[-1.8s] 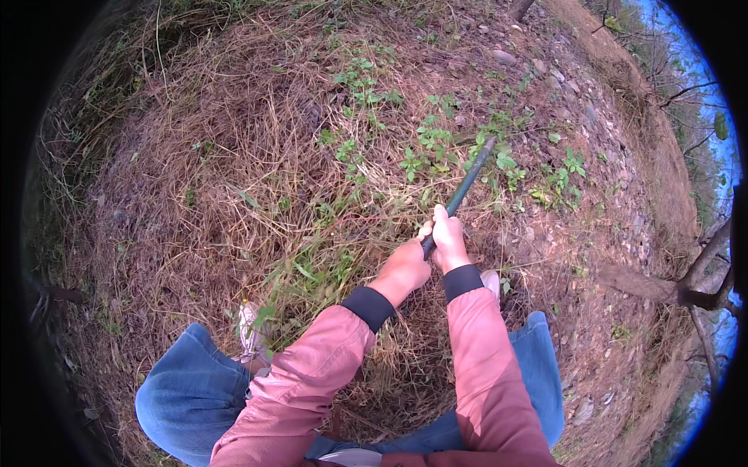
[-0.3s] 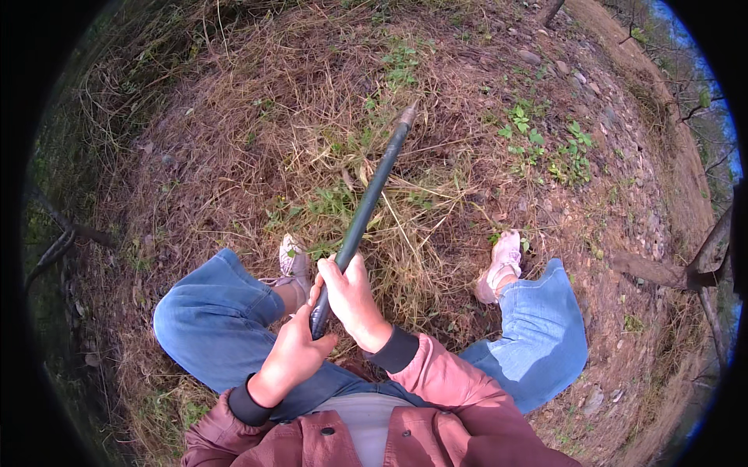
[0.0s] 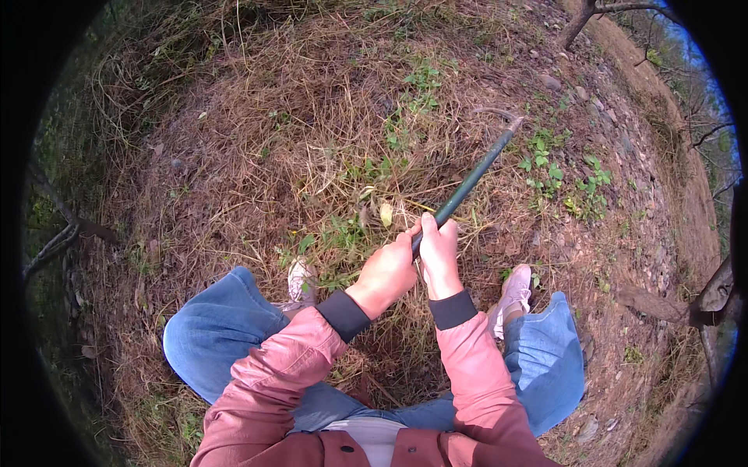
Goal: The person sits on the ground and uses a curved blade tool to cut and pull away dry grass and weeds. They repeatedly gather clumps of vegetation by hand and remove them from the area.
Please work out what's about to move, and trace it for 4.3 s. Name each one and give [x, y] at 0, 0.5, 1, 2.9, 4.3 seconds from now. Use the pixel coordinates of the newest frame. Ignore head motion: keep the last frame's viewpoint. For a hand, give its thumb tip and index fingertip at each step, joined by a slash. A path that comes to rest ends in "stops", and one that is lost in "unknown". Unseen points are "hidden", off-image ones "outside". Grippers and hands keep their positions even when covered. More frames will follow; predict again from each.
sickle with long green handle: [470, 181] [426, 189] [386, 224] [422, 159] [515, 266]
large bundle of dry grass and weeds: [362, 222] [362, 222] [362, 222] [372, 225] [406, 227]
left hand: [407, 263]/[404, 243] [382, 266]/[376, 259] [353, 345]/[345, 337] [353, 242]/[347, 240] [409, 264]/[383, 224]
right hand: [426, 214]/[420, 226] [384, 226]/[399, 229] [343, 286]/[358, 286] [461, 219]/[452, 192] [489, 303]/[502, 289]

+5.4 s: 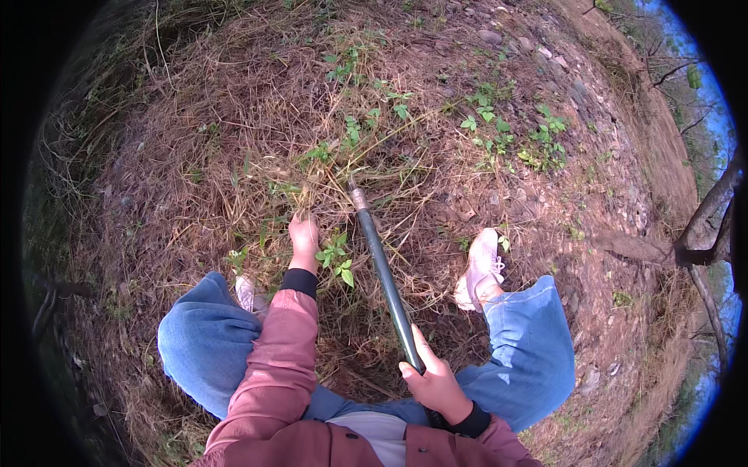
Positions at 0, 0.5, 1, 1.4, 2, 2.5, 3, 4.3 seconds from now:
sickle with long green handle: [383, 269] [439, 247] [326, 139] [428, 219] [388, 344] [460, 299] [427, 293] [437, 283]
large bundle of dry grass and weeds: [321, 210] [285, 221] [294, 227] [290, 217] [264, 226] [325, 237] [324, 244] [338, 227]
left hand: [308, 216]/[305, 211] [256, 231]/[266, 228] [296, 260]/[288, 255] [264, 240]/[274, 232] [208, 221]/[195, 204] [342, 285]/[332, 255] [367, 304]/[334, 263] [339, 265]/[341, 253]
right hand: [404, 368]/[418, 325] [419, 341]/[446, 302] [367, 213]/[374, 172] [437, 299]/[453, 266] [413, 420]/[422, 385] [447, 359]/[466, 324] [442, 376]/[451, 336] [441, 364]/[456, 328]

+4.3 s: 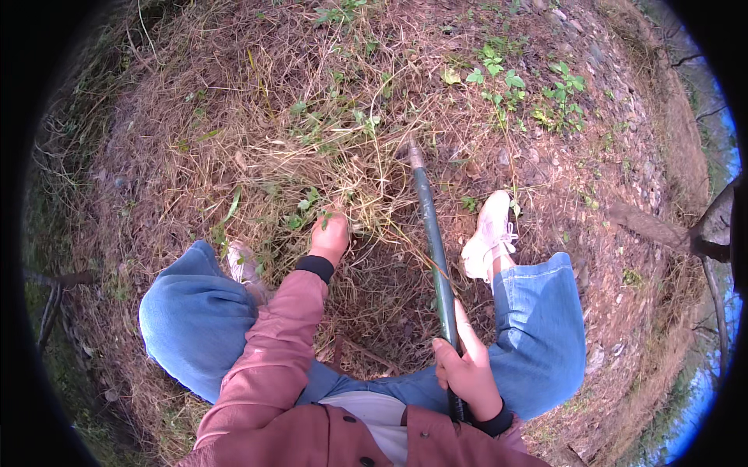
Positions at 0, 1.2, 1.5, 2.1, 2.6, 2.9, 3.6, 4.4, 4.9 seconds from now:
sickle with long green handle: [436, 251] [426, 317] [436, 317] [419, 232] [414, 305] [401, 147] [418, 276] [400, 236] [426, 302]
large bundle of dry grass and weeds: [333, 187] [314, 174] [315, 161] [305, 166] [305, 182] [298, 178] [296, 188] [302, 189] [299, 204]
left hand: [335, 227]/[337, 215] [314, 195]/[315, 191] [295, 180]/[292, 176] [271, 174]/[273, 183] [282, 186]/[281, 188] [283, 189]/[278, 192] [275, 195]/[275, 200] [288, 199]/[289, 204] [278, 216]/[278, 223]
right hand: [437, 344]/[456, 303] [432, 378]/[431, 357] [448, 414]/[462, 374] [418, 293]/[435, 261] [422, 388]/[438, 350] [407, 223]/[423, 185] [426, 365]/[447, 328] [410, 305]/[427, 270] [440, 386]/[457, 353]

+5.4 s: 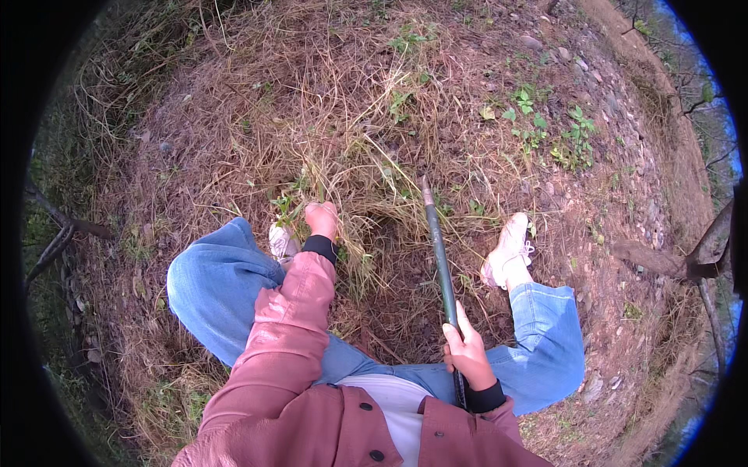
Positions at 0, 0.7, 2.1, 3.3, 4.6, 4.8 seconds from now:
sickle with long green handle: [443, 269] [419, 221] [415, 259] [416, 310] [477, 142] [393, 171]
large bundle of dry grass and weeds: [341, 198] [322, 189] [333, 204] [353, 220] [244, 70] [202, 92]
left hand: [323, 202]/[323, 212] [274, 187]/[279, 188] [321, 193]/[301, 211] [370, 218]/[327, 227] [225, 79]/[223, 79] [180, 109]/[182, 107]
right hand: [445, 327]/[457, 300] [421, 279]/[435, 250] [439, 342]/[450, 308] [447, 391]/[453, 353] [445, 302]/[486, 242] [405, 291]/[427, 234]

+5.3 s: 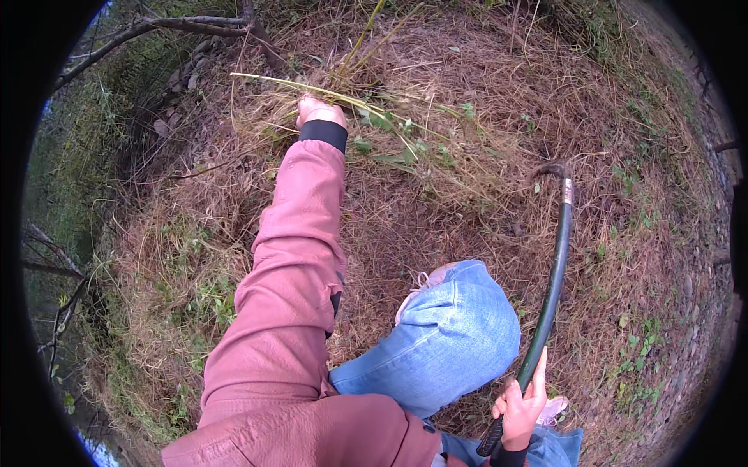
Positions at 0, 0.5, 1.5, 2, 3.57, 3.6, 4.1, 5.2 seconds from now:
sickle with long green handle: [556, 280] [552, 289] [537, 371] [555, 303] [573, 322] stops
large bundle of dry grass and weeds: [356, 117] [246, 239] hidden hidden hidden hidden hidden hidden
small handful of green weeds and dry stalks: hidden hidden hidden hidden [578, 332] [579, 331] [584, 334] [593, 288]
left hand: [325, 116]/[321, 113] [208, 257]/[220, 265] [594, 328]/[572, 337] [527, 353]/[520, 336] [567, 351]/[553, 339] [567, 351]/[553, 339] [574, 351]/[562, 340] [571, 351]/[561, 341]
right hand: [511, 383]/[544, 350] [507, 373]/[541, 342] [490, 386]/[488, 391] [475, 377]/[483, 354] [578, 330]/[587, 336] [581, 333]/[587, 337] [575, 333]/[605, 325] [585, 298]/[593, 295]

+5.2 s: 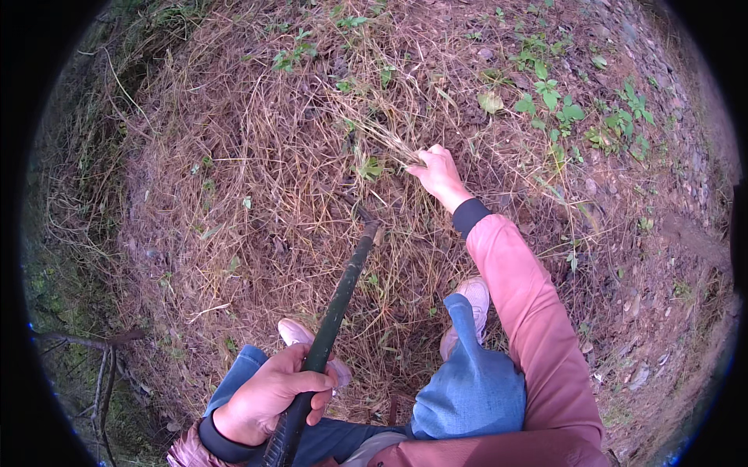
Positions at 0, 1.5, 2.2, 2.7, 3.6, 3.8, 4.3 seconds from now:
sickle with long green handle: [333, 318] [350, 298] [343, 303] [326, 322] [332, 309] [325, 309] [323, 313]
small handful of green weeds and dry stalks: [403, 149] [540, 126] [512, 126] [596, 232] [451, 167] [418, 185] [495, 154]
left hand: [329, 385]/[334, 361] [332, 376]/[335, 351] [327, 375]/[333, 350] [311, 386]/[318, 363] [314, 385]/[321, 360] [307, 385]/[315, 360] [308, 386]/[314, 365]
right hand: [408, 169]/[415, 150] [535, 158]/[541, 138] [518, 149]/[522, 147] [600, 217]/[589, 220] [446, 180]/[444, 186] [418, 205]/[414, 214] [507, 173]/[509, 151]

